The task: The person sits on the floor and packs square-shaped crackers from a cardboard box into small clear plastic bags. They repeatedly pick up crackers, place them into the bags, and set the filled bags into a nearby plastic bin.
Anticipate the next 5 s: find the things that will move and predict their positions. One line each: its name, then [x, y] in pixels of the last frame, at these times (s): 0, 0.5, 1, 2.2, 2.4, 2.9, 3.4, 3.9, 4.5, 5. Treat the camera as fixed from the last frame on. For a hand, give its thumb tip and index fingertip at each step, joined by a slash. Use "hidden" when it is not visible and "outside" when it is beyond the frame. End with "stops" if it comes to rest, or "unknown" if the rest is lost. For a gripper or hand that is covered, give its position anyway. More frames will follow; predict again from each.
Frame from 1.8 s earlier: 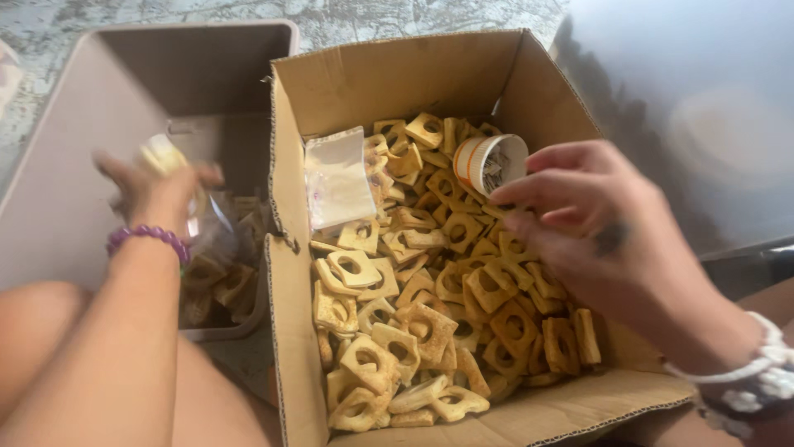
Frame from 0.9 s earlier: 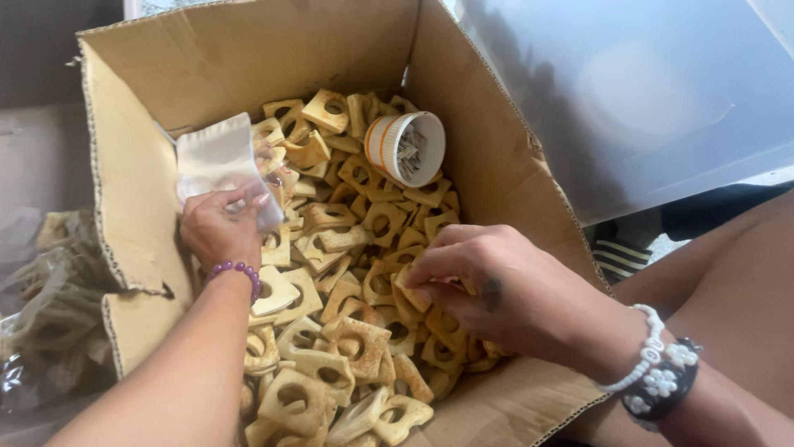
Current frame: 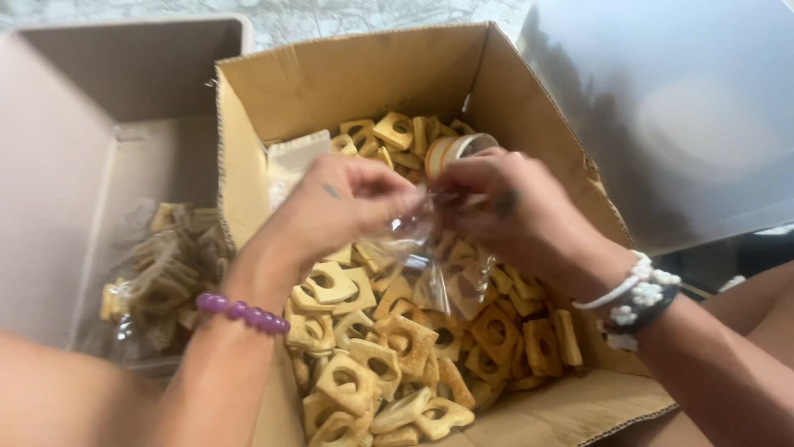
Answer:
small clear plastic bag: [424, 251] [428, 171] [426, 197] [500, 160] [480, 115] [368, 197] [336, 222] [342, 235] [335, 248] [336, 265]
left hand: [412, 188]/[413, 193] [392, 61]/[417, 71] [459, 105]/[467, 100] [474, 222]/[448, 114] [397, 175]/[396, 103] [307, 157]/[337, 149] [305, 193]/[329, 182] [311, 202]/[332, 197] [301, 221]/[323, 208] [301, 239]/[323, 225]
right hand: [438, 207]/[435, 203] [477, 189]/[464, 209] [567, 92]/[506, 116] [550, 202]/[474, 124] [602, 136]/[552, 66] [479, 216]/[457, 203] [580, 96]/[553, 77] [581, 59]/[561, 17] [489, 233]/[485, 216] [482, 331]/[456, 271]

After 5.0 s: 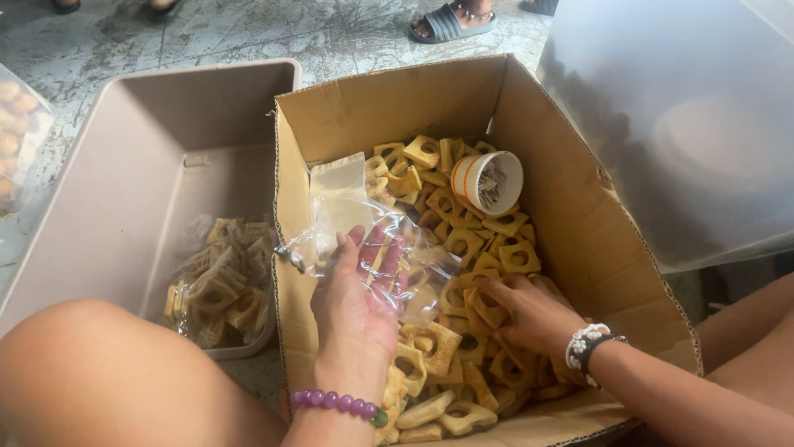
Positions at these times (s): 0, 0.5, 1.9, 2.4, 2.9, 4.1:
small clear plastic bag: [370, 258] [362, 255] [356, 291] [373, 300] [382, 302] [383, 300]
stack of pale square crackers: hidden [497, 303] [497, 278] [485, 273] [492, 243] [505, 273]
left hand: [340, 237]/[359, 228] [334, 240]/[350, 230] [332, 268]/[347, 258] [350, 276]/[364, 266] [355, 280]/[368, 271] [357, 280]/[368, 268]
right hand: [504, 338]/[479, 280] [499, 339]/[512, 276] [517, 280]/[513, 261] [501, 303]/[491, 264] [510, 243]/[508, 232] [517, 274]/[510, 252]

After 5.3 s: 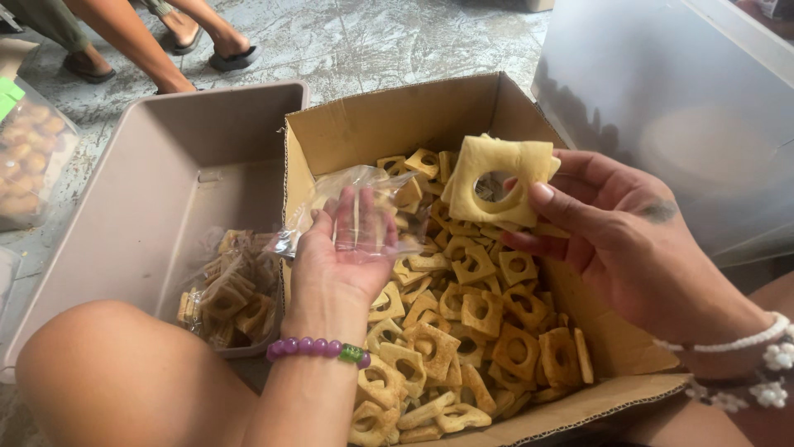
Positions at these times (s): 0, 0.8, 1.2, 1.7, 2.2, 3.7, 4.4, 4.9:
small clear plastic bag: [351, 216] [387, 157] [428, 151] [456, 152] [468, 174] [503, 148] [487, 140] [476, 155]
stack of pale square crackers: [499, 181] [446, 183] [432, 154] [438, 133] [433, 169] [465, 142] [446, 137] [442, 154]
left hand: [321, 211]/[331, 199] [403, 149]/[388, 136] [458, 163]/[447, 153] [498, 167]/[494, 158] [422, 96]/[430, 125] [410, 90]/[456, 118] [394, 101]/[432, 119] [399, 106]/[421, 138]
right hand: [545, 191]/[526, 169] [495, 190]/[489, 196] [479, 178]/[459, 188] [498, 158]/[470, 164] [471, 224]/[486, 176] [513, 133]/[517, 108] [500, 184]/[492, 153] [474, 221]/[462, 180]

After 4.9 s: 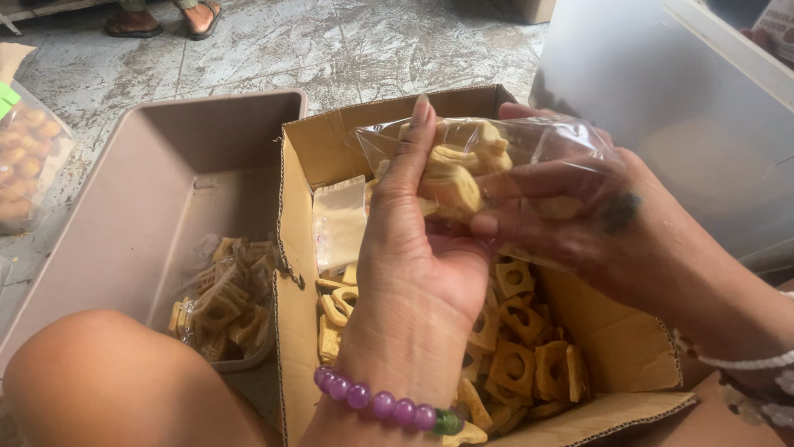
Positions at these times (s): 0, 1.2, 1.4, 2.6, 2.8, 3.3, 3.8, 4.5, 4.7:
small clear plastic bag: [490, 174] [485, 184] [461, 189] [448, 204] [452, 212] [435, 182] [525, 199] [529, 219] [527, 217]
stack of pale square crackers: [457, 171] [458, 181] [439, 191] [445, 207] [446, 215] [409, 182] [503, 190] [508, 209] [504, 207]
stack of golden square crackers: hidden hidden hidden hidden hidden hidden [414, 275] [378, 370] [371, 377]
left hand: [419, 124]/[433, 154] [445, 138]/[447, 157] [421, 154]/[431, 181] [435, 173]/[448, 180] [436, 189]/[455, 200] [378, 154]/[398, 174] [482, 155]/[485, 182] [487, 177]/[466, 211] [486, 179]/[456, 212]
right hand: [487, 239]/[475, 197] [492, 187]/[515, 162] [505, 173]/[508, 156] [441, 254]/[431, 248] [446, 251]/[451, 265] [375, 300]/[379, 291] [467, 244]/[449, 239] [394, 365]/[377, 342] [399, 410]/[348, 357]

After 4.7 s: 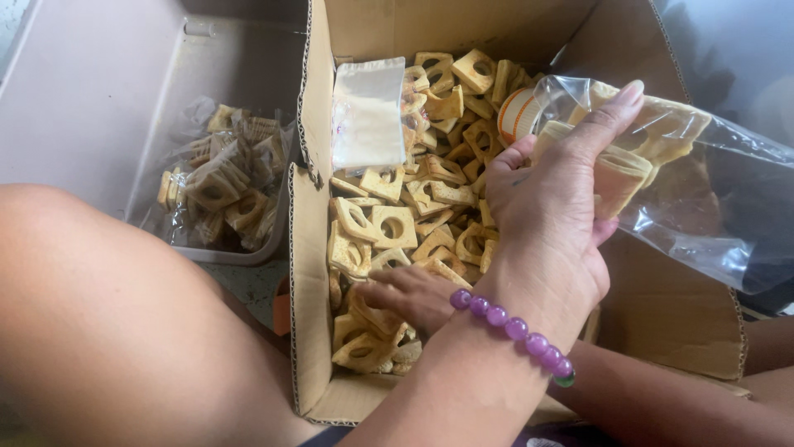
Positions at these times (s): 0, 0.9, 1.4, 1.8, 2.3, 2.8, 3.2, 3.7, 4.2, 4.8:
small clear plastic bag: [660, 171] [696, 179] [696, 178] [695, 177] [693, 178] [666, 154] [608, 127] [474, 130] [472, 151] [519, 150]
stack of pale square crackers: [628, 149] [670, 156] [662, 152] [660, 150] [656, 152] [628, 132] [565, 120] [449, 143] [455, 163] [474, 165]
stack of golden square crackers: [378, 310] [396, 297] [406, 290] [400, 299] [397, 299] [419, 317] [461, 293] [529, 253] [595, 137] [533, 156]
left hand: [633, 101]/[538, 140] [682, 103]/[579, 139] [673, 98]/[577, 130] [672, 95]/[573, 130] [664, 98]/[598, 129] [626, 72]/[574, 111] [555, 62]/[532, 103] [418, 109]/[446, 135] [423, 130]/[458, 151] [453, 109]/[455, 116]
right hand: [403, 350]/[355, 286] [382, 341]/[379, 326] [431, 296]/[414, 261] [419, 311]/[393, 274] [410, 317]/[391, 283] [438, 281]/[431, 251] [415, 276]/[409, 252] [547, 257]/[544, 247] [634, 177]/[641, 99] [576, 196]/[580, 129]

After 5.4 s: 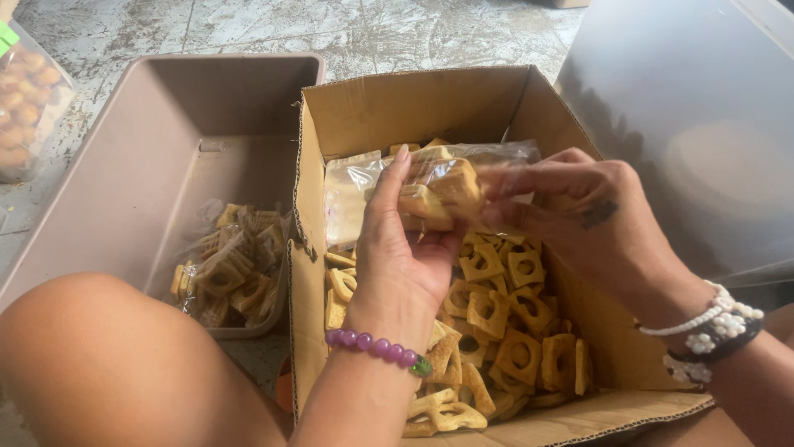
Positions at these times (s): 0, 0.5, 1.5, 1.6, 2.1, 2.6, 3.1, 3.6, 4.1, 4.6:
small clear plastic bag: [457, 186] [460, 174] [453, 153] [456, 158] [486, 165] [498, 159] [494, 160] [492, 225] [482, 236] [430, 243]
stack of pale square crackers: [422, 199] [427, 181] [412, 169] [420, 168] [430, 148] [446, 141] [449, 165] [461, 218] [467, 239] [411, 252]
stack of golden square crackers: [457, 189] [465, 176] [453, 159] [456, 161] [478, 162] [493, 156] [483, 153] [489, 216] [486, 235] [427, 265]
left hand: [397, 155]/[404, 165] [423, 129]/[417, 141] [380, 103]/[391, 133] [396, 93]/[404, 117] [476, 106]/[445, 103] [501, 115]/[467, 108] [395, 81]/[466, 123] [493, 225]/[400, 163] [445, 219]/[411, 191] [397, 227]/[408, 241]
right hand: [498, 217]/[488, 192] [511, 204]/[504, 163] [494, 166]/[498, 149] [490, 173]/[494, 150] [526, 191]/[514, 165] [529, 179]/[522, 158] [477, 201]/[462, 127] [490, 252]/[474, 203] [490, 242]/[466, 220] [536, 172]/[531, 163]

